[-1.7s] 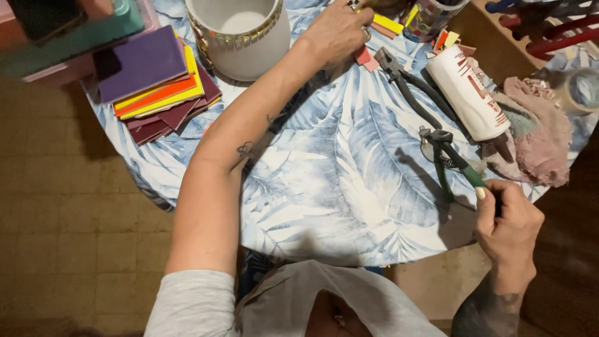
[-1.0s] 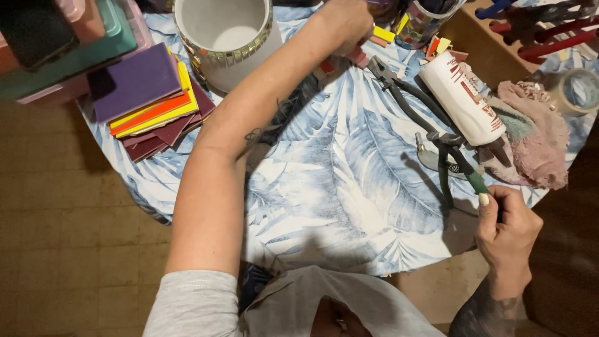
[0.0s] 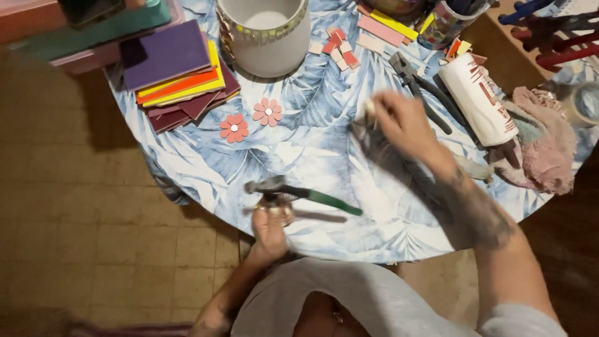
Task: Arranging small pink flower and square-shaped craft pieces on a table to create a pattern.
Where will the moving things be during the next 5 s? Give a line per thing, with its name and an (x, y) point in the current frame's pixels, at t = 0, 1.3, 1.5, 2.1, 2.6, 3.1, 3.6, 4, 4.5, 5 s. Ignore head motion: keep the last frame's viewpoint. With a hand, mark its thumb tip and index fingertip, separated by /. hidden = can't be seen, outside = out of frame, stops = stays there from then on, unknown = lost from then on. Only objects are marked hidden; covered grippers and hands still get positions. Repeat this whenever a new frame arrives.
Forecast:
green-handled tile nippers: (292, 193) (290, 214) (288, 219) (292, 213) (292, 213) (298, 213) stops
small coral square tile: (350, 59) (337, 73) (329, 121) (325, 139) stops
small coral square tile: hidden hidden hidden hidden (356, 31) (356, 31) (356, 31) (356, 31) (358, 32) (346, 142)
long coral tile strip: hidden hidden hidden hidden (350, 47) (347, 40) (374, 15) (371, 23) stops
left hand: (272, 201)/(287, 206) (268, 216)/(275, 227) (267, 216)/(271, 222) (268, 212)/(273, 220) (269, 211)/(278, 215) (277, 212)/(281, 218) (278, 212)/(279, 219) (276, 214)/(275, 223) (273, 212)/(280, 214) (276, 211)/(276, 220)
right hand: (371, 109)/(370, 111) (343, 68)/(346, 79) (330, 111)/(331, 122) (351, 64)/(365, 51) (375, 55)/(381, 66) (379, 55)/(371, 53) (376, 32)/(383, 29) (359, 53)/(364, 48) (362, 33)/(369, 26) (340, 66)/(345, 62)

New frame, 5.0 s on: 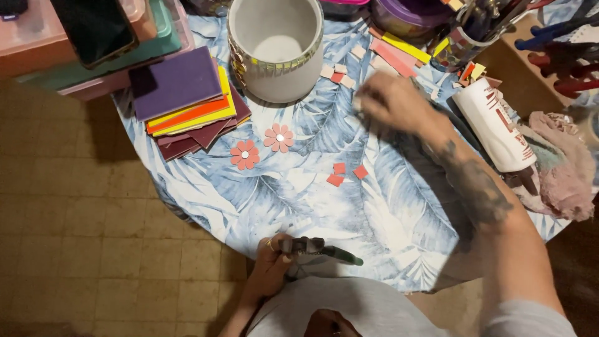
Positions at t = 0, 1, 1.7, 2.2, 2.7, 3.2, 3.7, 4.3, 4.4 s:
green-handled tile nippers: (316, 248) (319, 251) (318, 252) (318, 253) (319, 254) (322, 258) (321, 258) (324, 261) (325, 262)
small coral square tile: (348, 82) (348, 82) (348, 107) (343, 154) stops
small coral square tile: (340, 68) (340, 68) (340, 68) (340, 68) (350, 105) (362, 145) (359, 152) stops
small coral square tile: (337, 77) (337, 77) (337, 77) (337, 77) (337, 77) (337, 77) (338, 83) (351, 180) (353, 180)
left hand: (293, 251)/(292, 257) (292, 255)/(297, 254) (291, 256)/(295, 256) (292, 257)/(291, 261) (291, 258)/(299, 251) (294, 262)/(303, 249) (293, 263)/(301, 256) stops
right hand: (356, 101)/(361, 95) (364, 121)/(369, 123) (351, 98)/(376, 107) (343, 144)/(351, 143) (344, 73)/(340, 73) (367, 137)/(361, 138) (334, 97)/(339, 79) (352, 191)/(351, 174) (352, 182)/(352, 164)

